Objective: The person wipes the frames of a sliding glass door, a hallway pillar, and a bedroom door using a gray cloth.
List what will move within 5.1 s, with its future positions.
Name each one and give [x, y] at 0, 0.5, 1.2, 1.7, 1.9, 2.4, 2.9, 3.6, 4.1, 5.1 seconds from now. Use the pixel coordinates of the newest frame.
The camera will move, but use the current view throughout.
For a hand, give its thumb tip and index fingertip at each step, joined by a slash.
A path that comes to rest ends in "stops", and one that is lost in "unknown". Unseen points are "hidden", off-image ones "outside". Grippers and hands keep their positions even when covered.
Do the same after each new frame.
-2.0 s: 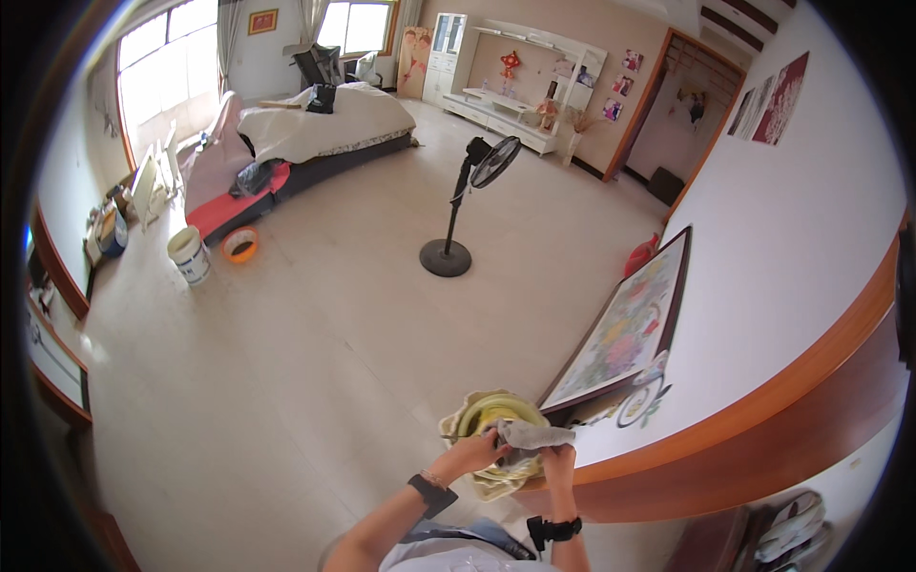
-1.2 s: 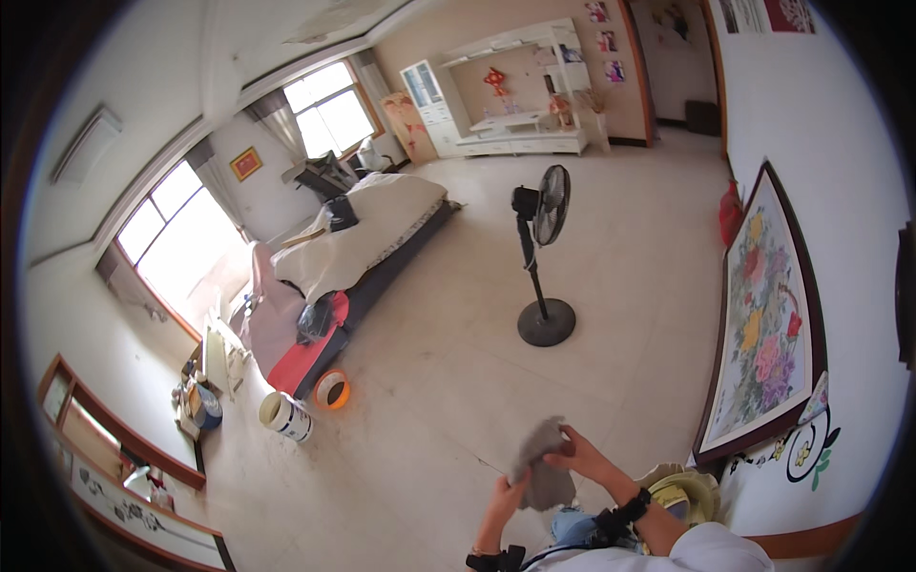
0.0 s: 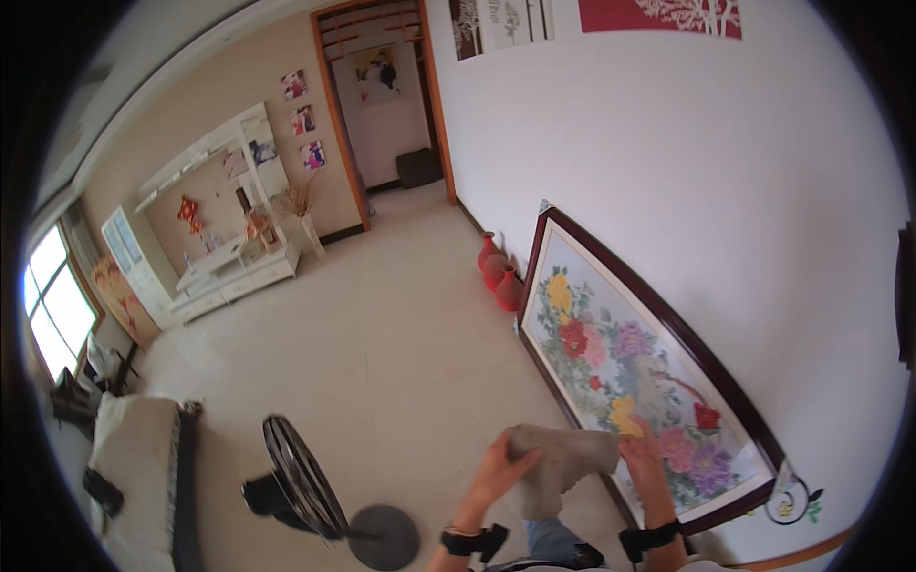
gray cloth: [560, 460] [460, 317] [410, 210] [387, 196] [343, 239] [350, 185] [390, 159] [371, 150] [358, 145] [349, 152]
left hand: [539, 452]/[523, 437] [429, 328]/[415, 322] [410, 226]/[408, 210] [372, 215]/[374, 211] [338, 235]/[340, 242] [345, 184]/[350, 185] [378, 162]/[381, 167] [359, 149]/[363, 152] [351, 144]/[352, 147] [349, 155]/[343, 153]
right hand: [618, 452]/[628, 422] [501, 307]/[504, 316] [413, 198]/[410, 204] [399, 177]/[393, 183] [375, 184]/[372, 192] [379, 169]/[381, 176] [399, 153]/[397, 156] [380, 150]/[382, 152] [367, 141]/[366, 142] [350, 150]/[351, 150]

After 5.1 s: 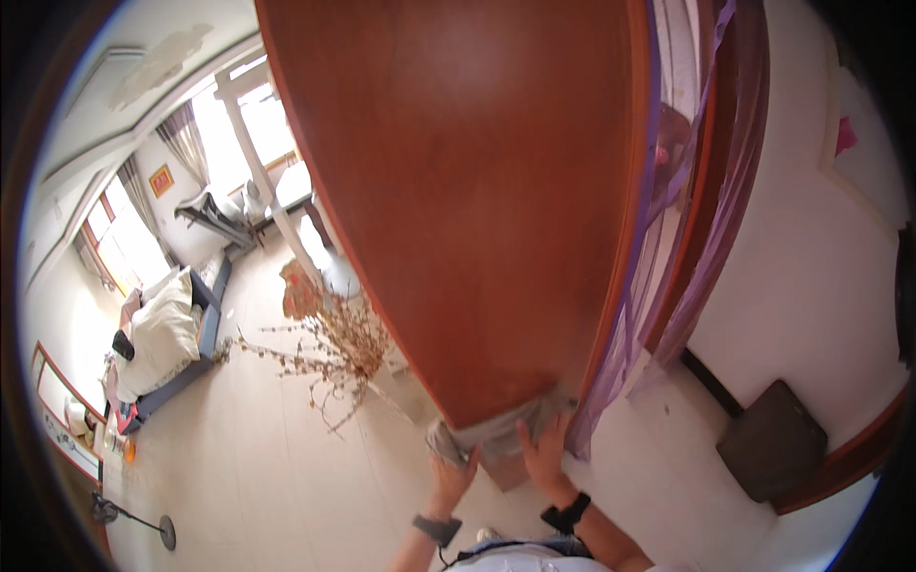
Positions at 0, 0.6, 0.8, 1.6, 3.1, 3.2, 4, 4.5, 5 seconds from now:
gray cloth: [499, 433] [467, 348] [500, 433] [362, 35] [514, 366] [514, 377] [458, 377] [493, 466] [538, 359]
left hand: [480, 445]/[451, 423] [455, 385]/[402, 348] [486, 457]/[466, 425] [301, 86]/[292, 52] [476, 407]/[461, 383] [480, 416]/[469, 397] [437, 419]/[422, 394] [473, 491]/[474, 467] [495, 456]/[500, 445]
right hand: [518, 425]/[548, 414] [506, 328]/[552, 284] [514, 424]/[535, 424] outside [533, 344]/[566, 332] [536, 357]/[567, 347] [453, 386]/[489, 350] [501, 463]/[520, 452] [549, 311]/[588, 266]

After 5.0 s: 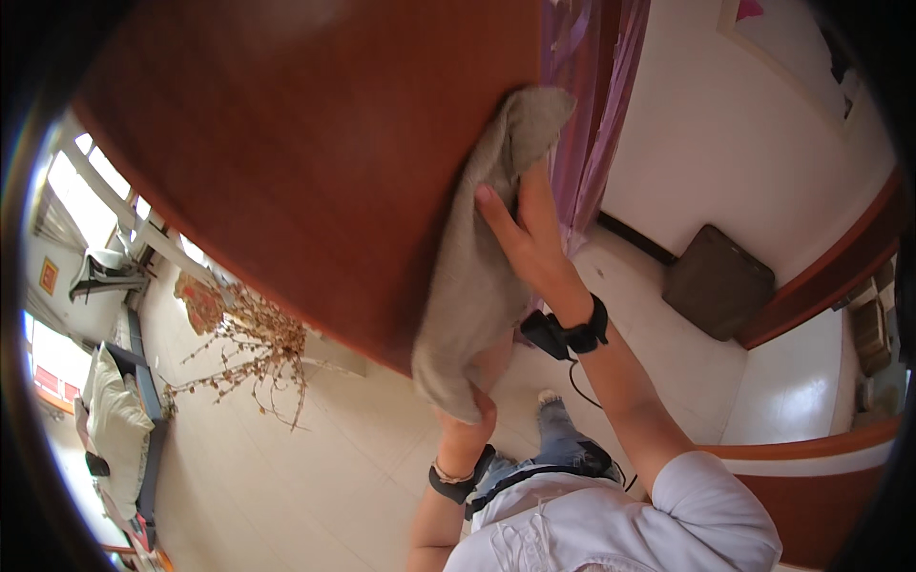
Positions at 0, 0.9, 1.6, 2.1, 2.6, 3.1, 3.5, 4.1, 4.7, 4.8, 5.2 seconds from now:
gray cloth: [477, 257] [480, 303] [440, 346] [439, 332] [506, 327] [629, 269] [625, 216] [503, 124] [459, 97] [455, 95] [403, 92]
left hand: [468, 385]/[468, 370] [456, 390]/[439, 354] [445, 398]/[412, 384] [429, 404]/[401, 377] [516, 372]/[497, 350] [596, 270]/[599, 269] [591, 185]/[598, 194] [479, 130]/[481, 131] [453, 98]/[449, 101] [447, 99]/[445, 102] [388, 108]/[382, 113]
right hand: [475, 196]/[507, 131] [493, 262]/[500, 226] [450, 332]/[474, 313] [436, 328]/[453, 308] [516, 305]/[509, 293] [646, 251]/[644, 242] [654, 231]/[654, 231] [528, 122]/[531, 125] [466, 92]/[459, 92] [455, 87]/[451, 88] [421, 72]/[419, 74]

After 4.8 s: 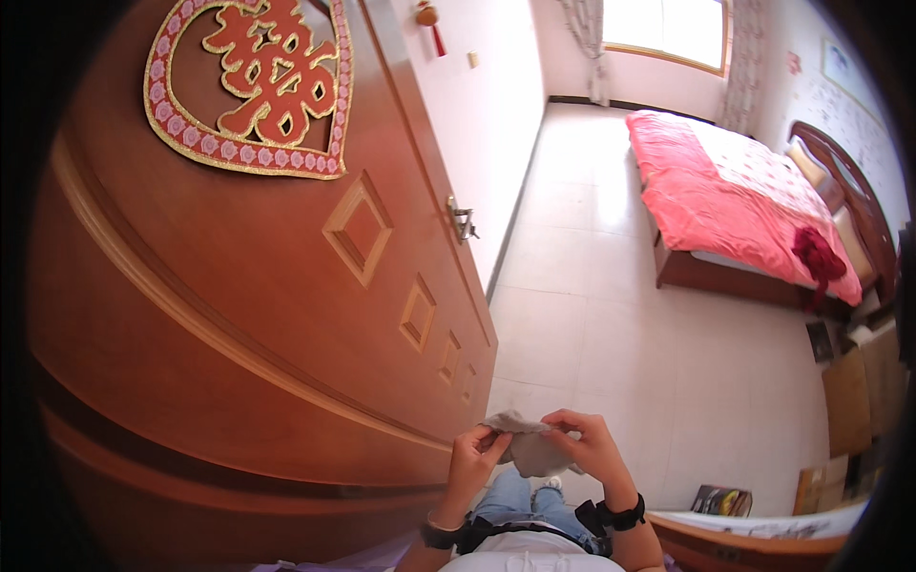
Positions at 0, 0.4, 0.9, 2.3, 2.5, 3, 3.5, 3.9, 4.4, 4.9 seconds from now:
gray cloth: [525, 442] [509, 337] [499, 298] [311, 373] [342, 321] [390, 225] [364, 338] [372, 366] [366, 311] [389, 281]
left hand: [507, 434]/[510, 428] [420, 359]/[419, 352] [419, 333]/[413, 315] [278, 470]/[231, 493] [282, 407]/[235, 421] [380, 262]/[362, 225] [339, 414]/[307, 401] [368, 430]/[331, 439] [330, 379]/[289, 377] [373, 276]/[350, 244]
right hand: [549, 432]/[546, 423] [616, 308]/[610, 307] [599, 243]/[598, 246] [310, 400]/[283, 390] [342, 289]/[322, 256] [402, 164]/[405, 137] [382, 265]/[374, 224] [356, 336]/[339, 304] [364, 289]/[340, 266] [401, 287]/[382, 261]

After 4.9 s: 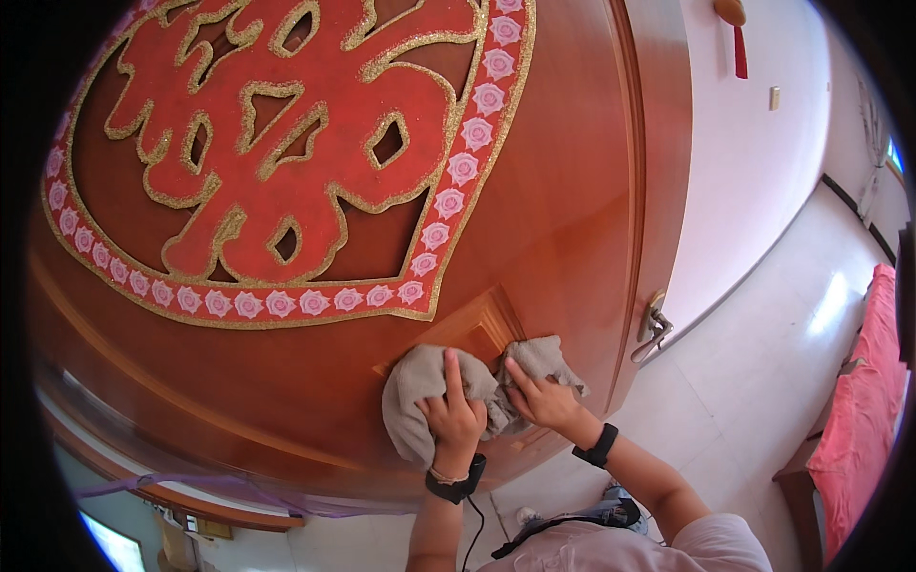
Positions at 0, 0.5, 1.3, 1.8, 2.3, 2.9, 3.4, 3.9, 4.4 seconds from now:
gray cloth: [485, 398] [481, 392] [496, 341] [571, 301] [499, 371] [587, 197] [523, 363] [390, 434] [270, 414]
left hand: [465, 389]/[454, 347] [440, 411]/[432, 378] [414, 449]/[372, 431] [473, 400]/[441, 366] [416, 447]/[383, 419] [511, 358]/[478, 321] [420, 419]/[405, 392] [345, 451]/[329, 428] [296, 460]/[244, 463]
right hand: [510, 390]/[505, 357] [555, 316]/[569, 276] [533, 276]/[546, 215] [631, 178]/[665, 132] [509, 328]/[486, 288] [640, 50]/[665, 10] [604, 272]/[636, 242] [384, 399]/[360, 364] [250, 430]/[221, 410]

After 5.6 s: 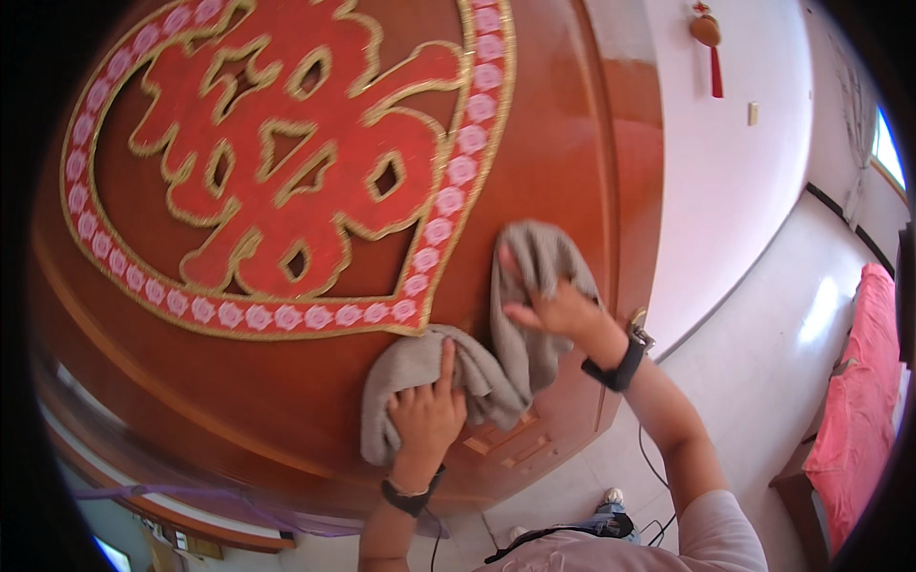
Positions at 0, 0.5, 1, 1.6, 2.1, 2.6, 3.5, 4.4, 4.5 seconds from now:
gray cloth: [487, 365] [564, 344] [433, 444] [441, 462] [570, 372] [451, 468] [553, 418] [459, 473] [482, 455]
left hand: [451, 388]/[439, 342] [516, 398]/[524, 370] [349, 503]/[323, 487] [413, 477]/[425, 462] [531, 388]/[556, 375] [407, 504]/[413, 492] [520, 426]/[538, 417] [420, 496]/[432, 484] [441, 484]/[454, 471]
right hand: [502, 312]/[500, 249] [596, 264]/[629, 235] [447, 411]/[449, 376] [428, 462]/[421, 443] [573, 339]/[603, 306] [427, 483]/[412, 469] [569, 396]/[586, 373] [523, 417]/[506, 415] [553, 406]/[540, 401]

